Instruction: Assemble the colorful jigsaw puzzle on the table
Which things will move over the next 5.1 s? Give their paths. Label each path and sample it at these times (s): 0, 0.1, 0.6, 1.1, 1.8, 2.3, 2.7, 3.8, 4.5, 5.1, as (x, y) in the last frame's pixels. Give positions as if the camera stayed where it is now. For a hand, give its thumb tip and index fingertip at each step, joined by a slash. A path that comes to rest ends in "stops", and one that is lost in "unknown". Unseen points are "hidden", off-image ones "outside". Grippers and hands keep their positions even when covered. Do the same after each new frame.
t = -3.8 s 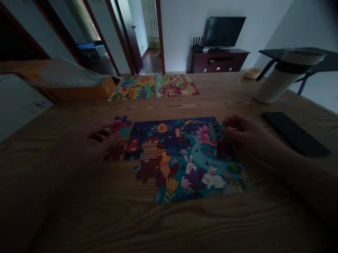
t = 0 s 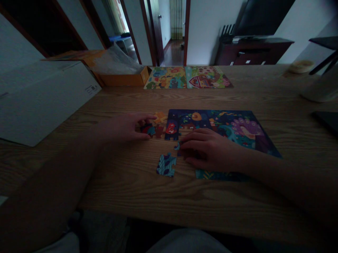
red and teal puzzle piece: hidden (146, 131) (173, 152) (169, 167) (163, 176) (141, 159) stops
brown puzzle piece: (159, 131) (159, 131) (159, 131) (158, 131) (158, 132) (159, 132) (179, 150) (187, 173) (188, 173) (191, 176)
right hand: (188, 160)/(180, 153) (188, 160)/(180, 151) (188, 162)/(177, 148) (188, 170)/(179, 169) (184, 191)/(177, 192) (179, 213)/(166, 203) (183, 152)/(177, 155) (185, 169)/(173, 165) (201, 181)/(189, 171) (198, 188)/(189, 177)

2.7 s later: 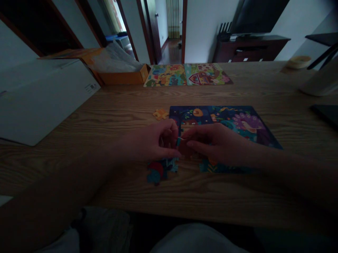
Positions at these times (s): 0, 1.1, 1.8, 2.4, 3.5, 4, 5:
brown puzzle piece: (183, 144) (191, 166) (192, 167) (195, 169) (192, 171) (224, 108) (221, 107)
blue patterned puzzle piece with orange back: (161, 113) (161, 113) (161, 113) (161, 113) (161, 113) (161, 113) (150, 113)
left hand: (180, 159)/(174, 146) (162, 173)/(170, 154) (168, 169)/(165, 157) (169, 169)/(168, 158) (186, 180)/(191, 157) (139, 147)/(132, 140) (148, 113)/(153, 109)
right hand: (187, 146)/(181, 149) (189, 162)/(177, 159) (205, 174)/(193, 165) (203, 181)/(193, 170) (206, 178)/(195, 167) (227, 116)/(229, 109) (224, 111)/(227, 105)

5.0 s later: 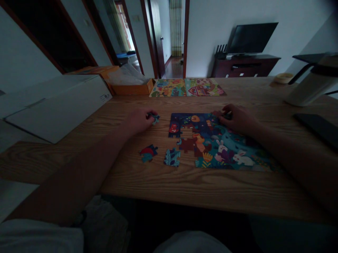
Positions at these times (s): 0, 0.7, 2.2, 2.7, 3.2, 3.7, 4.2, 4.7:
blue patterned puzzle piece with orange back: (155, 118) (180, 134) (191, 159) (181, 155) (184, 155) (187, 155) stops
left hand: (153, 118)/(157, 115) (175, 142)/(179, 130) (179, 162)/(176, 149) (174, 163)/(181, 153) (173, 162)/(176, 155) (180, 167)/(187, 151) (177, 163)/(182, 154) (181, 163)/(183, 154)
right hand: (219, 118)/(221, 113) (219, 118)/(221, 113) (200, 170)/(190, 169) (193, 167)/(192, 167) (197, 167)/(189, 166) (200, 155)/(188, 148) (200, 160)/(191, 155) (202, 161)/(193, 156)

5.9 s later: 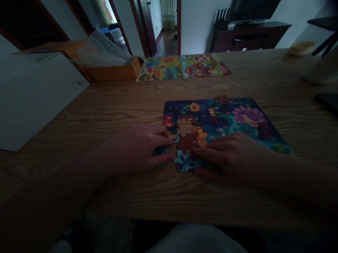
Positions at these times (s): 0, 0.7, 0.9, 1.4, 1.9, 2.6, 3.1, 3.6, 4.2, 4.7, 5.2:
blue patterned puzzle piece with orange back: (186, 161) (186, 163) (186, 164) (187, 164) (188, 163) (192, 165) (188, 164) (188, 164) (190, 164) (190, 167) (190, 167)
left hand: (171, 156)/(172, 146) (172, 156)/(178, 146) (175, 167)/(183, 157) (179, 169)/(183, 159) (180, 171)/(184, 157) (183, 172)/(185, 163) (176, 158)/(180, 152) (177, 161)/(185, 158) (183, 171)/(191, 153) (186, 172)/(202, 157) (177, 158)/(192, 150)
right hand: (200, 169)/(197, 155) (201, 172)/(186, 159) (202, 173)/(187, 158) (202, 172)/(188, 154) (203, 173)/(188, 155) (214, 144)/(199, 135) (206, 172)/(191, 155) (205, 173)/(188, 156) (207, 168)/(195, 156) (208, 129)/(200, 125) (216, 113)/(209, 115)

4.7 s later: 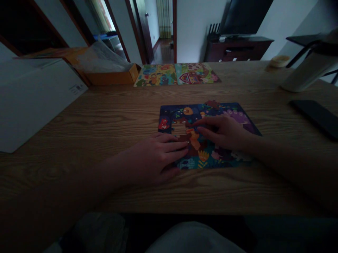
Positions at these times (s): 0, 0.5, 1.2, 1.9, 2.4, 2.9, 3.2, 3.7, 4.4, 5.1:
left hand: (179, 168)/(193, 154) (170, 156)/(184, 148) (172, 164)/(189, 158) (188, 146)/(193, 132) (190, 148)/(194, 131) (174, 138)/(177, 114) (167, 152)/(162, 138) (174, 172)/(176, 151) (176, 173)/(179, 152) (173, 168)/(173, 156)
right hand: (198, 129)/(192, 127) (205, 115)/(199, 117) (213, 121)/(210, 117) (246, 102)/(242, 102) (245, 105)/(239, 104) (243, 106)/(238, 103) (241, 107)/(236, 106) (195, 157)/(184, 147) (196, 167)/(184, 150) (196, 166)/(182, 147)

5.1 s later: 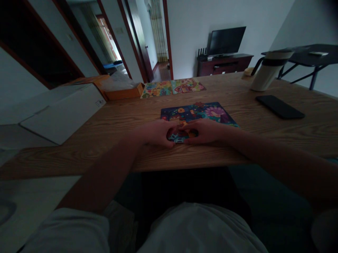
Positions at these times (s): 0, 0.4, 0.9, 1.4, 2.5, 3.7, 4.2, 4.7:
blue patterned puzzle piece with orange back: (177, 138) (176, 129) (168, 116) (165, 125) (145, 106) (143, 105) (142, 100) (125, 100)
left hand: (171, 144)/(171, 137) (169, 136)/(169, 131) (166, 120)/(165, 116) (164, 132)/(162, 127) (152, 112)/(146, 108) (152, 105)/(147, 109) (145, 100)/(143, 108) (123, 95)/(133, 98)
right hand: (187, 142)/(177, 132) (188, 141)/(177, 131) (188, 138)/(175, 131) (205, 102)/(203, 101) (221, 102)/(221, 104) (217, 106)/(217, 107) (212, 106)/(213, 106) (212, 106)/(213, 107)

